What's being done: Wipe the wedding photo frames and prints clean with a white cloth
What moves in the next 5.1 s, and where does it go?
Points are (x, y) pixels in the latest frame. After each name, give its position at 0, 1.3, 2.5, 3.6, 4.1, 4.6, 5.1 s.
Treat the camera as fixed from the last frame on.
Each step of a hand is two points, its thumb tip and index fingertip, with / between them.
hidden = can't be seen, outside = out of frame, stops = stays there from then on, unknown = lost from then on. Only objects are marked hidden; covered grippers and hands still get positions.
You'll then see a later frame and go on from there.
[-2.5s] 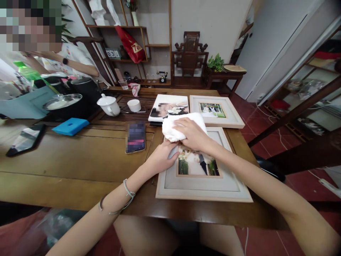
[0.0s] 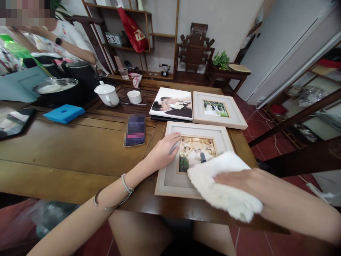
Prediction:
white cloth: hidden (218, 151) (224, 167) (233, 151) (217, 140) (217, 188) (224, 144)

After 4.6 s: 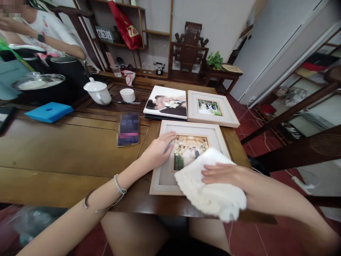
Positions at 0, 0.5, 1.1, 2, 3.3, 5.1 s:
white cloth: (211, 185) (218, 143) (207, 130) (212, 155) (185, 156) (229, 183)
left hand: (173, 145)/(178, 137) (174, 145)/(178, 137) (174, 145)/(179, 135) (175, 148)/(180, 140) (166, 132)/(162, 128) unknown
right hand: (226, 191)/(203, 181) (228, 157)/(210, 144) (216, 145)/(205, 129) (228, 165)/(209, 158) (199, 176)/(175, 164) (273, 142)/(241, 123)

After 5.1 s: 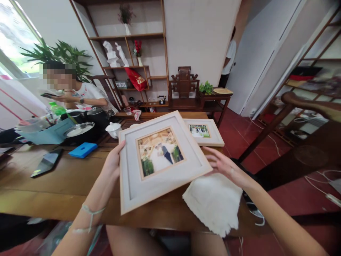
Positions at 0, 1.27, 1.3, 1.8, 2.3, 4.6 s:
close-up wedding print of couple: (163, 133) (163, 133) (163, 133) (163, 133) hidden (184, 193)

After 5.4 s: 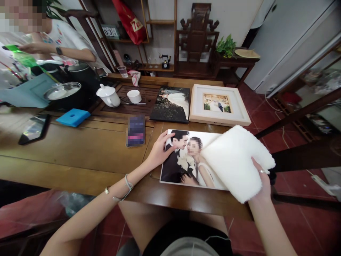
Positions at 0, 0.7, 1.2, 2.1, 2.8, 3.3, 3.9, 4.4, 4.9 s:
white cloth: (238, 161) (234, 164) (234, 164) (232, 161) (237, 161) (293, 158) (227, 161) (221, 152) (217, 139)
left hand: (176, 146)/(175, 134) (177, 149)/(180, 139) (174, 162)/(176, 148) (178, 172)/(181, 161) (183, 176)/(183, 160) (182, 175)/(182, 159) (173, 164)/(179, 151) stops
right hand: (249, 159)/(246, 152) (243, 159)/(237, 155) (242, 158)/(236, 154) (244, 159)/(241, 153) (253, 163)/(250, 156) (273, 172)/(289, 160) (230, 179)/(222, 166) (220, 166)/(207, 148) (216, 152)/(206, 137)

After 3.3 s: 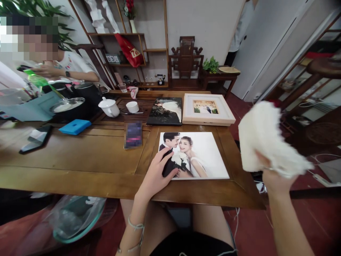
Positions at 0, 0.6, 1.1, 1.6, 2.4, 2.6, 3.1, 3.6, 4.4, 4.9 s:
white cloth: (267, 141) (218, 154) (211, 147) (207, 136) (206, 136) (204, 167) (200, 137) (197, 151) (192, 137) (193, 137)
left hand: (176, 168)/(176, 154) (167, 158)/(172, 146) stops
right hand: (253, 153)/(262, 140) (221, 170)/(212, 156) (212, 159)/(198, 144) (207, 147)/(196, 134) (203, 146)/(196, 134) (198, 189)/(187, 166) (195, 148)/(190, 133) (195, 168)/(186, 148) (184, 145)/(180, 138) (192, 146)/(185, 136)

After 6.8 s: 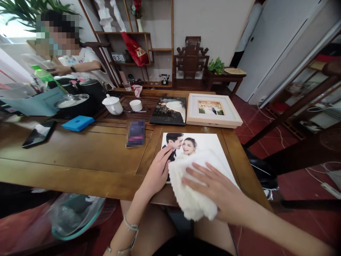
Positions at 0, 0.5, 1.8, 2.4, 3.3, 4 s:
white cloth: (200, 182) (215, 149) (207, 139) (204, 172) (198, 152) (194, 167)
right hand: (211, 207)/(183, 182) (215, 165)/(203, 146) (206, 150)/(197, 135) (218, 194)/(191, 168) (202, 170)/(187, 148) (192, 187)/(184, 160)

